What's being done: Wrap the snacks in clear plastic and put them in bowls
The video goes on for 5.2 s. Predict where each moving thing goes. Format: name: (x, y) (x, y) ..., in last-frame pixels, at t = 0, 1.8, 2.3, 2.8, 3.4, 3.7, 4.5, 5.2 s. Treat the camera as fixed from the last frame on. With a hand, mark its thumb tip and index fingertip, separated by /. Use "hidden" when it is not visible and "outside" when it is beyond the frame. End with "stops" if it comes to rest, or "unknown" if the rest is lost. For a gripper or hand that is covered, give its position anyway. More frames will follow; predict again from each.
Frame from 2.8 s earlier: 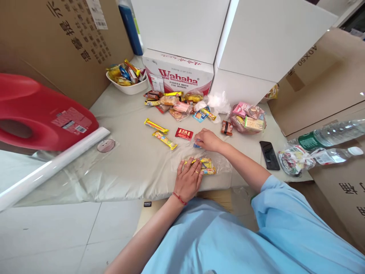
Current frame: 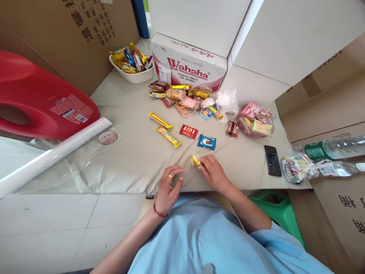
yellow patterned snack packet: (197, 161) (267, 127) (261, 116) (264, 117) (270, 114) (270, 115) stops
clear plastic sheet: (197, 161) (270, 126) (264, 116) (267, 117) (273, 113) (272, 114) (270, 118) (270, 118)
left hand: (182, 176)/(184, 171) (203, 143)/(197, 145) (242, 114)/(234, 112) (243, 124)/(236, 121) (229, 130)/(220, 135) (221, 135)/(213, 140) (150, 85)/(143, 74) (137, 82)/(137, 79)
right hand: (199, 166)/(196, 162) (281, 119)/(277, 115) (261, 115)/(263, 110) (268, 117)/(266, 115) (273, 113)/(274, 108) (260, 112)/(260, 107) (243, 165)/(239, 163) (244, 164)/(241, 163)

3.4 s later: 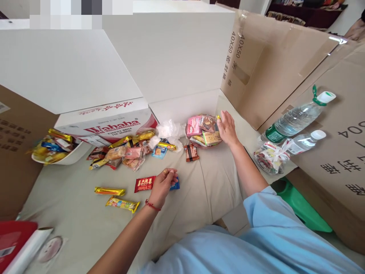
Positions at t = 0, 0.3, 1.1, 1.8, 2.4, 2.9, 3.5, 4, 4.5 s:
yellow patterned snack packet: (218, 119) (216, 121) (211, 125) stops
white plastic bowl: (62, 152) (62, 152) (55, 153) (65, 154) (91, 170) (93, 178) (91, 194) (83, 187) (134, 158)
bunch of assorted snack packets: (54, 145) (54, 145) (52, 146) (58, 148) (91, 164) (93, 170) (98, 187) (99, 171) (120, 169)
blue cookie packet: (175, 184) (175, 184) (175, 184) (175, 184) (175, 184) (176, 173) (166, 169) (152, 198) (152, 198)
red snack packet: (145, 183) (145, 183) (145, 183) (145, 183) (145, 183) (148, 177) (154, 172) (170, 179) (170, 179)
long gold snack bar: (109, 191) (109, 191) (109, 191) (109, 191) (109, 191) (124, 188) (133, 188) stops
yellow patterned snack bar: (122, 204) (122, 204) (122, 204) (122, 204) (122, 204) (120, 196) (135, 185) hidden hidden
left hand: (177, 168)/(177, 172) (171, 177)/(173, 181) (87, 159)/(76, 152) (72, 163)/(73, 160) (111, 178)/(116, 178) (109, 185)/(113, 184) (120, 198)/(126, 199) (114, 199)/(121, 197) (117, 171)/(122, 162)
right hand: (217, 121)/(219, 113) (206, 126)/(206, 118) (218, 186)/(214, 185) (218, 184)/(217, 182) (212, 185)/(208, 183) (140, 198)/(133, 199) (166, 187)/(169, 168) (174, 182)/(172, 171) (180, 179)/(178, 171)

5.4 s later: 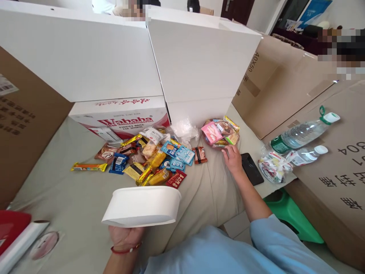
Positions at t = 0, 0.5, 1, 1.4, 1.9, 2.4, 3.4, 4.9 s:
white plastic bowl: (143, 207) (197, 205) (225, 171) (224, 178) stops
clear plastic sheet: hidden hidden hidden hidden (192, 131) (184, 146) (165, 198) (158, 229)
right hand: (223, 150)/(223, 148) (224, 228)/(209, 215) (222, 190)/(212, 180) (181, 132)/(184, 125) (192, 122)/(196, 117) (186, 144)/(189, 144) (177, 188)/(180, 187) (169, 210)/(173, 211)

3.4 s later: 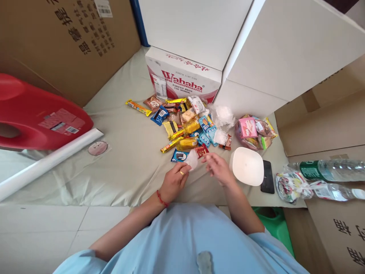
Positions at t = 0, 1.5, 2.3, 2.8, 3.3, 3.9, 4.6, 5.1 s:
yellow cake packet: (187, 143) (187, 143) (187, 143) (187, 143) (187, 143) (187, 143) (187, 143) (185, 156)
clear plastic sheet: (192, 159) (178, 179) (187, 184) (185, 181) (181, 181) (186, 185) (193, 182) (189, 182)
left hand: (191, 173)/(193, 172) (161, 172)/(157, 165) (167, 172)/(163, 172) (167, 168)/(165, 169) (154, 160)/(154, 162) (176, 178)/(180, 174) (175, 200)/(180, 178) (173, 187)/(177, 171)
right hand: (208, 156)/(205, 158) (192, 170)/(193, 173) (214, 167)/(211, 169) (206, 176)/(205, 163) (206, 194)/(199, 196) (205, 185)/(200, 176) (208, 153)/(206, 148) unknown

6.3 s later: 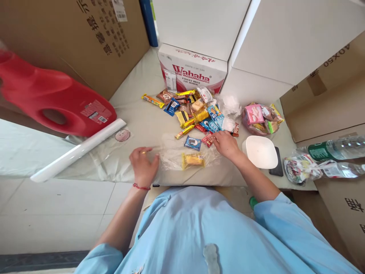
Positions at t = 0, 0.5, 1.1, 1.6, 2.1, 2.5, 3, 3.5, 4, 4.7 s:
yellow cake packet: (193, 161) (192, 159) (188, 159) (190, 157) (189, 156) (184, 157) (227, 142) (251, 145) stops
clear plastic sheet: (189, 156) (188, 154) (182, 159) (202, 158) (190, 156) (184, 157) (227, 141) (251, 144) stops
clear plastic sheet: (228, 124) (228, 124) (228, 124) (228, 124) (228, 124) (228, 124) (228, 124) (228, 124) (228, 124) (205, 154)
left hand: (156, 154)/(152, 150) (189, 165)/(195, 159) (173, 153)/(169, 154) (195, 171)/(201, 162) (193, 171)/(200, 164) (161, 174)/(167, 172) (172, 165)/(176, 165) (174, 165)/(178, 164) (175, 167)/(179, 166) (195, 152)/(198, 151)
right hand: (213, 139)/(211, 138) (192, 146)/(189, 147) (196, 166)/(185, 165) (213, 157)/(208, 153) (196, 154)/(195, 156) (173, 170)/(181, 160) (233, 146)/(234, 139) (255, 147)/(254, 141) (241, 124)/(240, 120) (198, 154)/(200, 154)

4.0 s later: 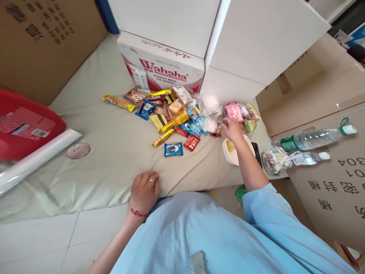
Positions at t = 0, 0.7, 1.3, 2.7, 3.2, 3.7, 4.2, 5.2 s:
clear plastic sheet: (210, 125) (189, 160) (187, 161) (195, 179) (191, 177) (189, 168) (193, 171) (194, 164)
left hand: (156, 179)/(161, 177) (177, 162)/(180, 159) (172, 166)/(170, 167) (177, 186)/(180, 189) (168, 194)/(172, 197) (173, 167)/(181, 180) (182, 176)/(181, 177) (194, 171)/(196, 171)
right hand: (223, 125)/(222, 120) (181, 163)/(183, 162) (198, 156)/(195, 157) (199, 172)/(198, 167) (202, 167)/(205, 169) (196, 164)/(198, 165) (218, 156)/(214, 161) (198, 161)/(196, 159)

